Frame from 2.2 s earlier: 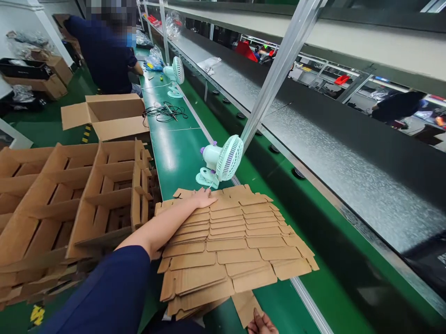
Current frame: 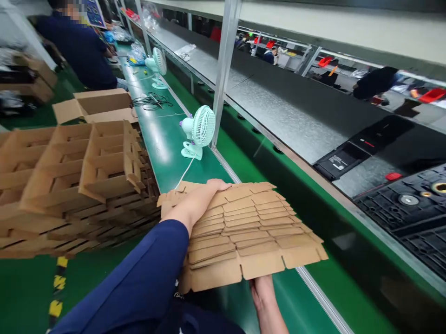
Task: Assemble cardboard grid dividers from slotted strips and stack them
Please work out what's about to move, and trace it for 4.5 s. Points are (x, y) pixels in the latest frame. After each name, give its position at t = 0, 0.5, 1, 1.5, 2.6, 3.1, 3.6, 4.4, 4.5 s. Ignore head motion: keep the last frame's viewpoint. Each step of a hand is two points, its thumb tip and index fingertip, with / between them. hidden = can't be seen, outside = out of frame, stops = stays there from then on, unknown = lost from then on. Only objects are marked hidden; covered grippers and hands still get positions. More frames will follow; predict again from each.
stack of slotted cardboard strips: (240, 232) (249, 233) (252, 277) (243, 273) hidden (236, 256) stops

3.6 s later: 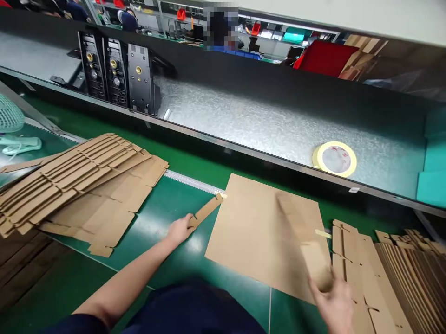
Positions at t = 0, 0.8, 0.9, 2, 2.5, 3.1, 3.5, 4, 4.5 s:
short slotted cardboard strip: (192, 223) (184, 207) (184, 207) (195, 191) (186, 207) (187, 201) stops
long slotted cardboard strip: (306, 276) (252, 210) (252, 209) (255, 202) (254, 207) stops
long slotted cardboard strip: hidden hidden hidden hidden (350, 291) (251, 227) (240, 228) (245, 225) (249, 224)
left hand: (192, 227)/(192, 218) (184, 211)/(188, 198) (184, 210)/(188, 197) (199, 190)/(204, 175) (189, 201)/(186, 188) (188, 200)/(190, 197) (185, 201)/(187, 195) (186, 201)/(185, 198) (186, 200)/(182, 186)

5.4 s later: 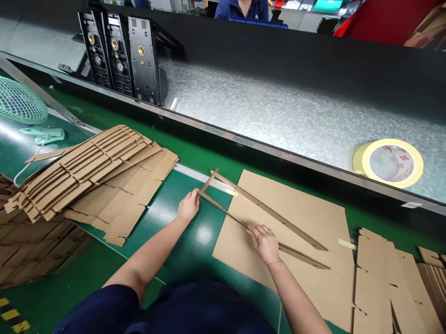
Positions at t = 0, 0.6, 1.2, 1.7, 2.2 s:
short slotted cardboard strip: (195, 198) (197, 197) (192, 212) (178, 224) (174, 221)
long slotted cardboard strip: hidden hidden outside (309, 268) (239, 269)
left hand: (196, 199)/(198, 191) (195, 204)/(198, 188) (193, 209)/(188, 194) (175, 227)/(177, 221) (172, 227)/(169, 214)
right hand: (249, 230)/(247, 227) (253, 226)/(250, 221) (353, 297)/(370, 303) (307, 287)/(325, 275) (234, 267)/(242, 259)

